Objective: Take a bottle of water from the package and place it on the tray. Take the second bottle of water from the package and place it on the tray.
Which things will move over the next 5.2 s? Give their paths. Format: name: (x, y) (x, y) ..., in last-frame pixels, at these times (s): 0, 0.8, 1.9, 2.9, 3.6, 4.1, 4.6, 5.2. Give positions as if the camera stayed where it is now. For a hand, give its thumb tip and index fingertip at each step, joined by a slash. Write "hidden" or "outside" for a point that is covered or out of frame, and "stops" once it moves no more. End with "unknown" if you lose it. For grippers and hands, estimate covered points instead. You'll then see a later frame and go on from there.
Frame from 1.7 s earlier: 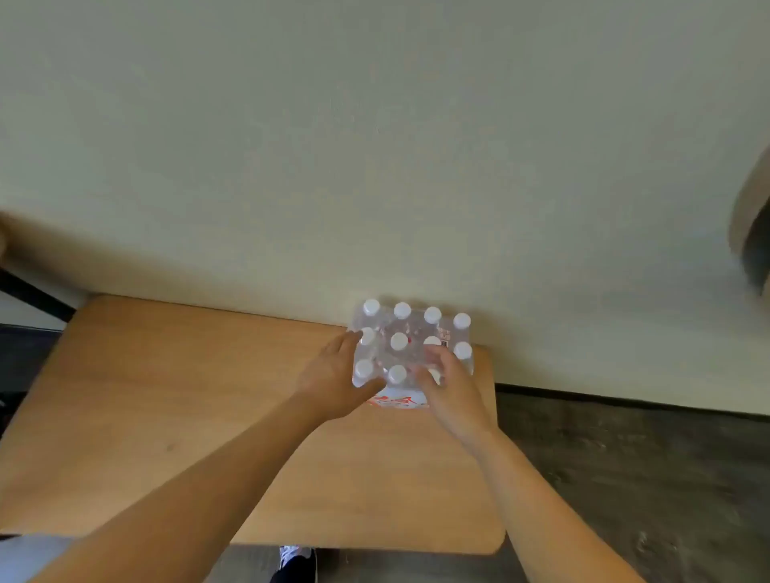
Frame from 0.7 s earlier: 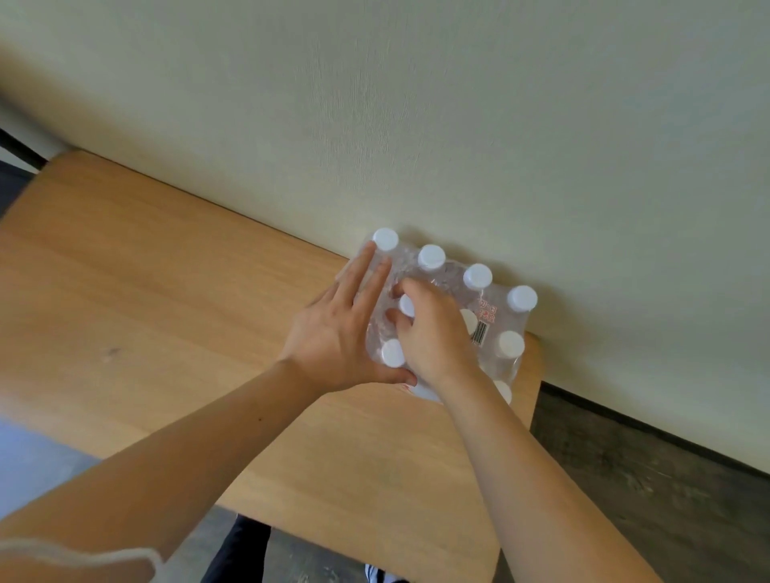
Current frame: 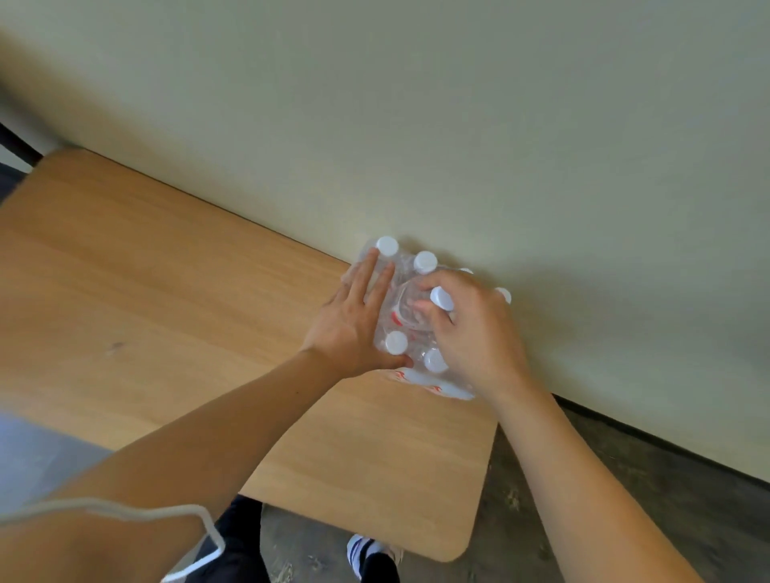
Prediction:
clear water bottle with red label: (417, 307) (20, 433) hidden outside outside hidden hidden hidden
left hand: (418, 359)/(385, 256) (238, 473)/(202, 306) unknown

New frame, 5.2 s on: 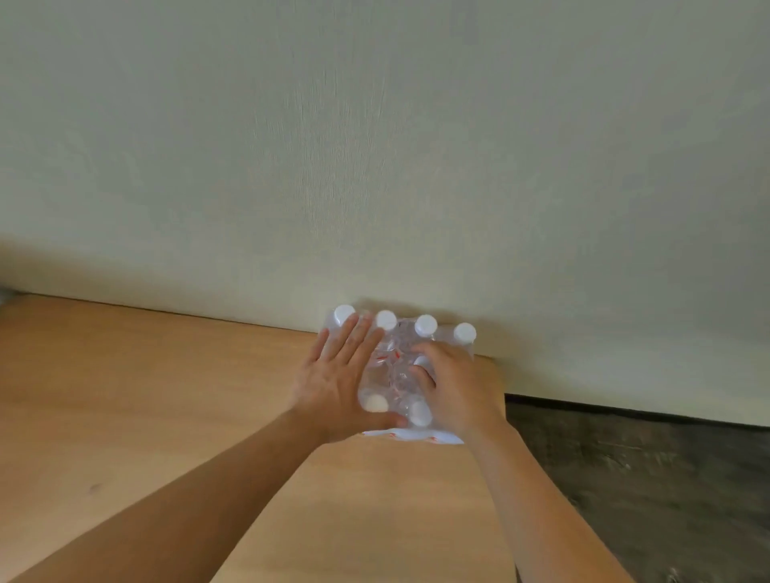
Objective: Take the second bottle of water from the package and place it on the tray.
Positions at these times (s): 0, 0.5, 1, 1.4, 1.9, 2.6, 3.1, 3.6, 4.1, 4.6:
clear water bottle with red label: (421, 364) (418, 370) (414, 356) (306, 364) hidden hidden hidden hidden hidden outside
left hand: (407, 418)/(378, 322) (405, 419)/(375, 322) (415, 420)/(386, 325) (350, 463)/(307, 374) unknown
right hand: (414, 363)/(411, 351) (421, 367)/(414, 352) (425, 329)/(448, 325) unknown

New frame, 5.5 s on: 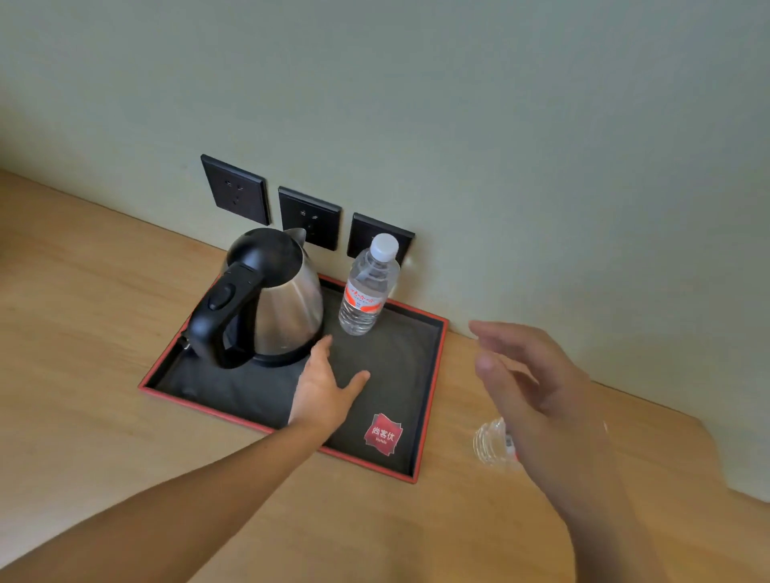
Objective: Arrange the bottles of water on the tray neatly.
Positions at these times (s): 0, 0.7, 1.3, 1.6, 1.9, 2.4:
clear water bottle with red label: (511, 441) (532, 436) (500, 378) (447, 309) (422, 298) (419, 304)
left hand: (366, 374)/(329, 336) (535, 487)/(494, 415) (493, 413)/(470, 370) (440, 345)/(422, 302) (426, 334)/(404, 295) (419, 341)/(398, 302)
right hand: (478, 357)/(472, 333) (543, 471)/(564, 407) (503, 395)/(521, 368) (447, 307)/(460, 283) (417, 296)/(432, 270) (413, 303)/(428, 278)

